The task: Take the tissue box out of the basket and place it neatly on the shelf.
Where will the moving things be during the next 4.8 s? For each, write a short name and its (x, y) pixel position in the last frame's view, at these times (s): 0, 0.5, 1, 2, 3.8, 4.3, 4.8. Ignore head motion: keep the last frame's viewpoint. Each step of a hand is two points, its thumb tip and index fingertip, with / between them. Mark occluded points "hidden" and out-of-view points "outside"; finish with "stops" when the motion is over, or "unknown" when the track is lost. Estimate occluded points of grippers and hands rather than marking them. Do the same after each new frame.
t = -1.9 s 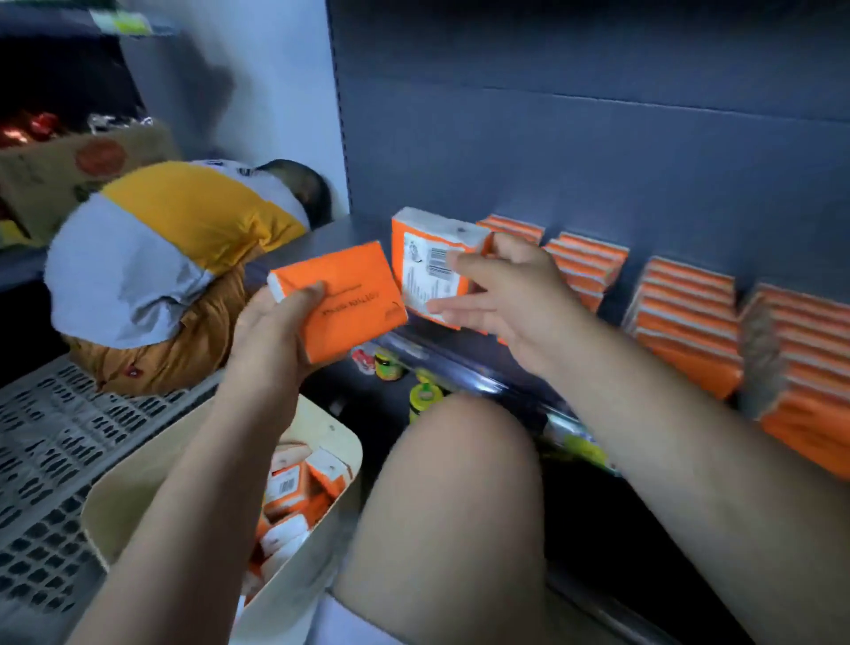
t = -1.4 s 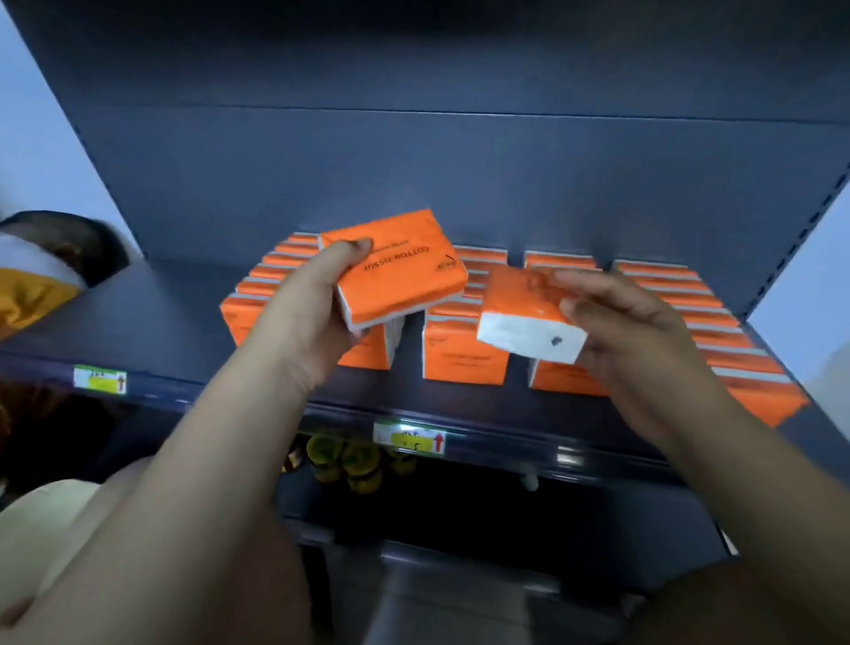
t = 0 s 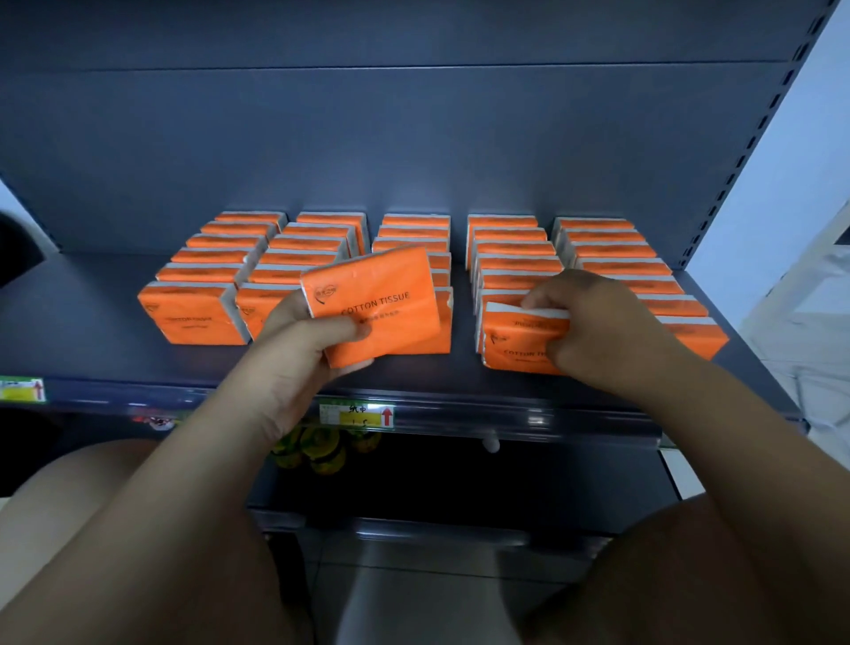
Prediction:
orange tissue pack: (527, 339) (524, 345) (544, 340) stops
orange tissue pack: (373, 306) (383, 318) (408, 346) (403, 338) hidden hidden hidden
left hand: (365, 328)/(362, 294) (374, 339)/(365, 299) (393, 371)/(388, 323) (380, 342)/(376, 317) outside outside outside
right hand: (562, 346)/(524, 311) (563, 349)/(527, 310) (462, 362)/(453, 327) (423, 366)/(417, 336) outside unknown

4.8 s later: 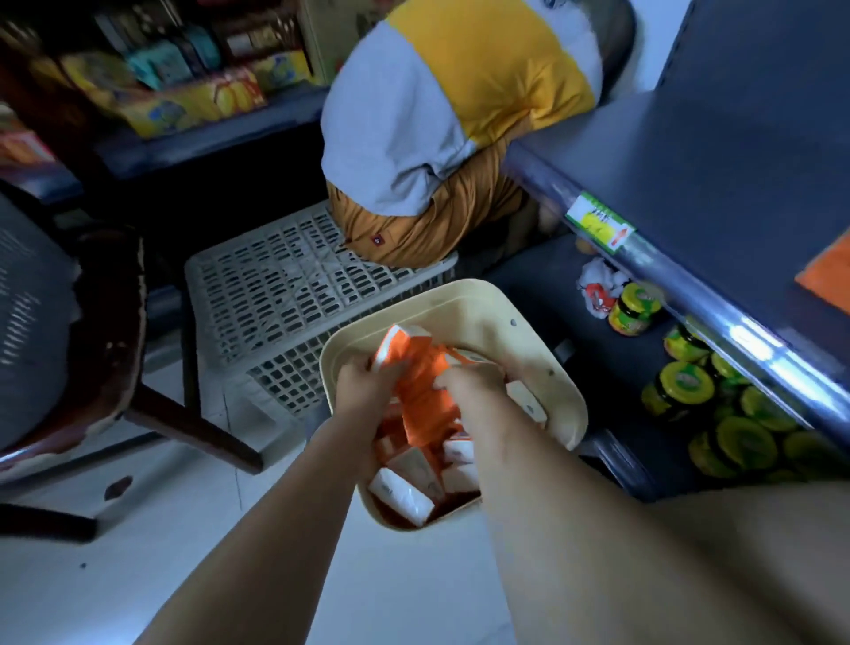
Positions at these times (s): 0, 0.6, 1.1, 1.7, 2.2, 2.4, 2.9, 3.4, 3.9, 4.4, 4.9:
orange tissue pack: (430, 399) outside outside outside outside outside outside stops
orange tissue pack: (400, 351) (715, 159) outside outside outside outside outside outside outside outside outside
left hand: (410, 364)/(396, 373) (703, 245)/(722, 179) outside outside outside outside outside outside/(838, 206) outside outside (457, 400)/(425, 362)
right hand: (427, 379)/(442, 375) outside outside outside outside outside outside outside outside outside (494, 390)/(515, 347)

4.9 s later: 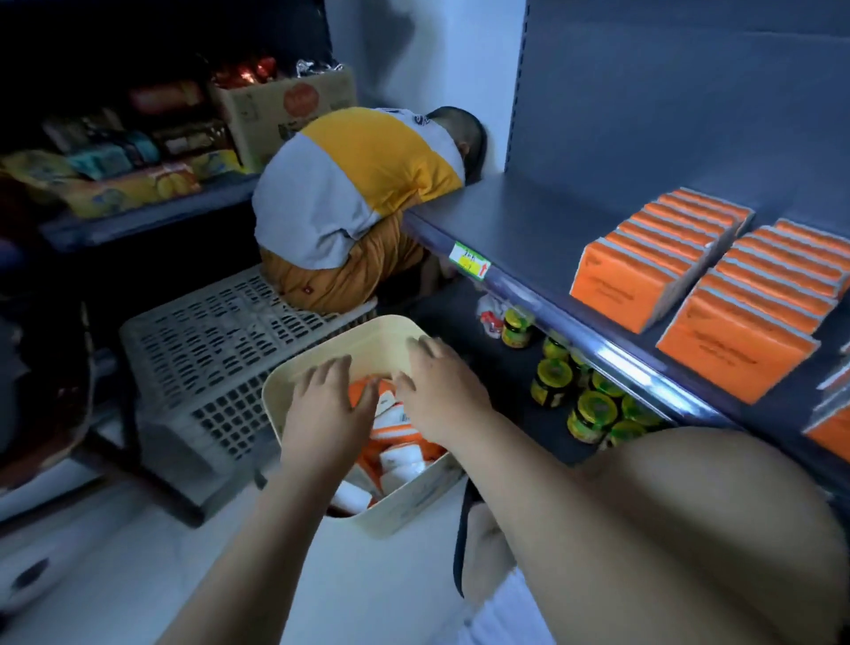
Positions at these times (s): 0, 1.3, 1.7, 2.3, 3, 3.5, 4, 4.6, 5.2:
orange tissue pack: hidden (387, 390) (413, 323) (573, 243) outside outside outside outside outside
orange tissue pack: hidden (364, 465) (377, 378) (491, 304) outside outside outside outside outside
left hand: (373, 384)/(349, 365) (361, 458)/(352, 457) (377, 385)/(368, 372) (472, 327)/(468, 295) outside outside outside outside outside
right hand: (398, 372)/(412, 345) (390, 394)/(394, 392) (427, 317)/(425, 320) (586, 206)/(612, 201) outside outside outside outside outside

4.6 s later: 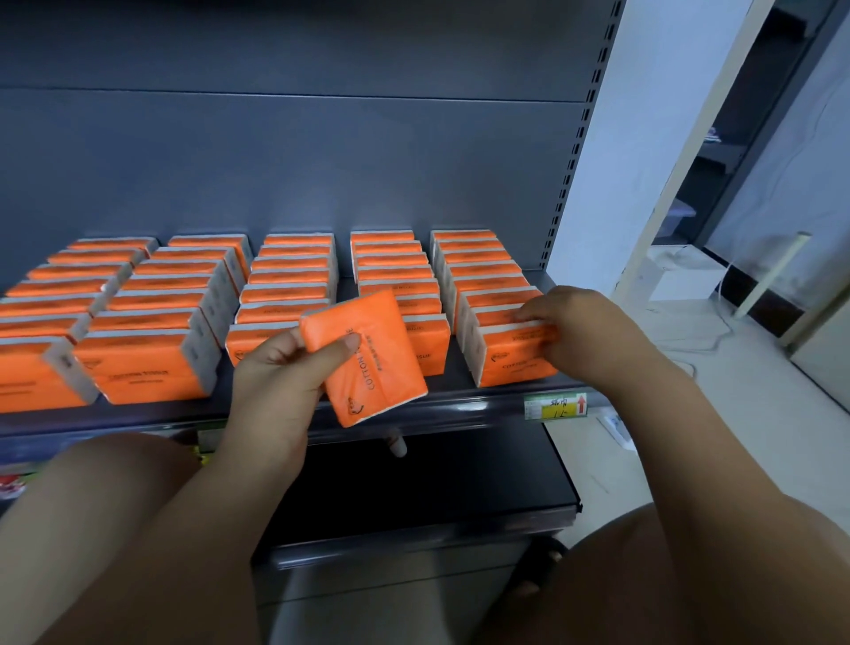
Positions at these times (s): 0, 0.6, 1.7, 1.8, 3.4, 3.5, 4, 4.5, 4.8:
orange tissue pack: (515, 352) (540, 357) stops
orange tissue pack: (364, 358) (398, 392) (405, 367) (404, 367) hidden hidden hidden hidden hidden
left hand: (354, 339)/(347, 329) (404, 385)/(391, 347) (364, 363)/(355, 351) (361, 359)/(353, 347) outside outside outside outside outside
right hand: (559, 347)/(516, 318) (407, 378)/(389, 318) (442, 365)/(437, 338) (434, 357)/(436, 335) outside outside outside outside outside

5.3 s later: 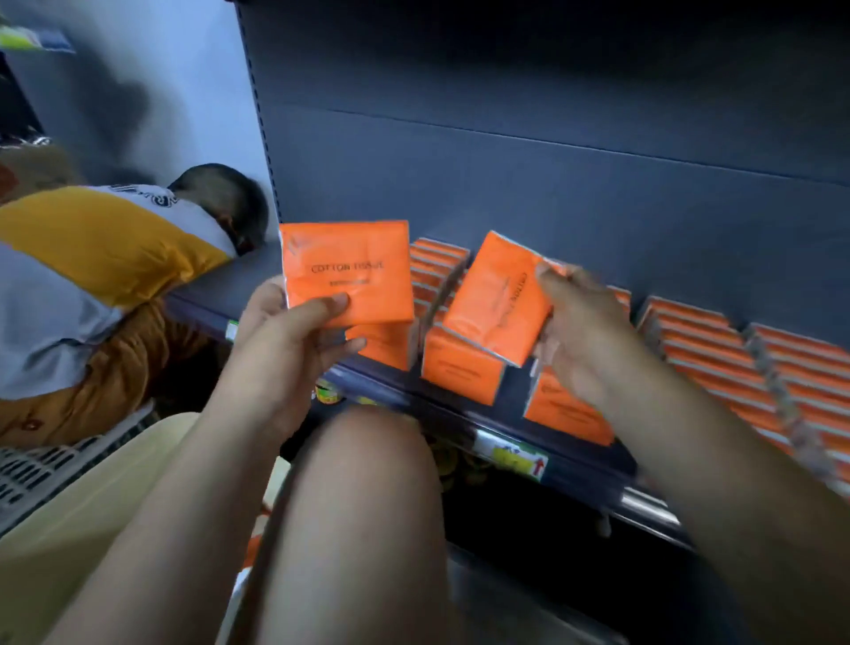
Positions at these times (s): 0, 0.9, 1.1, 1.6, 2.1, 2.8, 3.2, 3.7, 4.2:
orange tissue pack: (502, 298) (560, 370) (571, 387) (548, 415) (544, 414) (602, 433) stops
orange tissue pack: (348, 273) (480, 295) (442, 286) (438, 298) (459, 316) (468, 358) (446, 365) (456, 363) (456, 365)
left hand: (351, 309)/(331, 288) (474, 313)/(461, 314) (438, 298)/(427, 303) (434, 311)/(416, 306) (444, 336)/(436, 311) (441, 378)/(453, 352) (436, 362)/(430, 364) (444, 336)/(436, 352) (443, 341)/(414, 352)
right hand: (531, 266)/(524, 266) (586, 369)/(610, 326) (589, 389)/(604, 338) (569, 417)/(554, 370) (570, 424)/(560, 386) (512, 377)/(512, 360) (481, 384)/(483, 378) (467, 385)/(485, 378) (468, 377)/(490, 379)

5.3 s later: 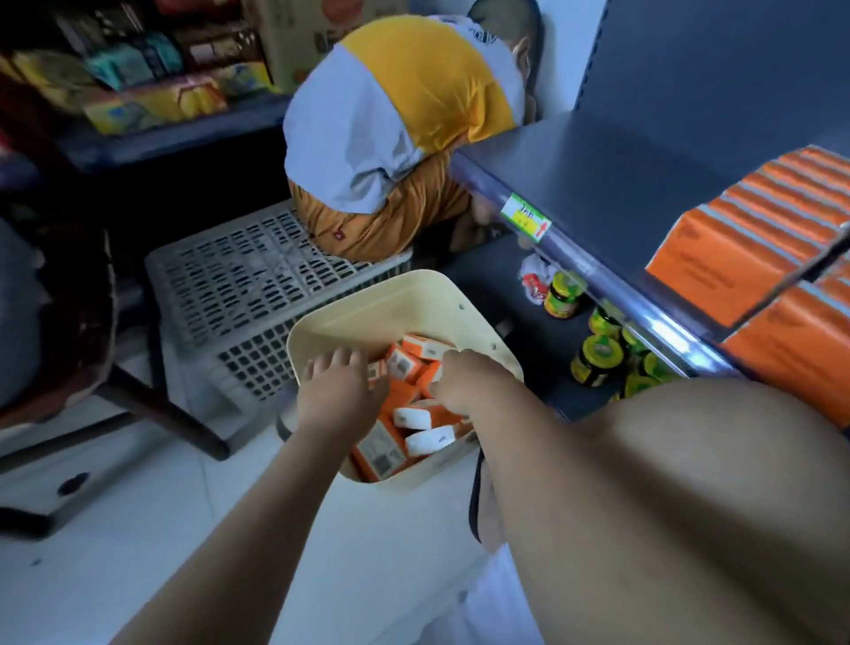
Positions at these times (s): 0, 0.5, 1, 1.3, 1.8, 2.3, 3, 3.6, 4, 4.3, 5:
orange tissue pack: (425, 415) (432, 382) (438, 355) (456, 259) (696, 144) outside (700, 248) (757, 279) stops
orange tissue pack: hidden (370, 376) (379, 339) (422, 296) (578, 185) (731, 120) (706, 113) (735, 127) outside outside outside
left hand: (384, 373)/(359, 363) (375, 398)/(361, 374) (388, 326)/(374, 327) (401, 295)/(415, 259) (567, 177)/(596, 124) (719, 123)/(664, 71) (689, 129)/(637, 115) (711, 148)/(673, 123) outside outside outside

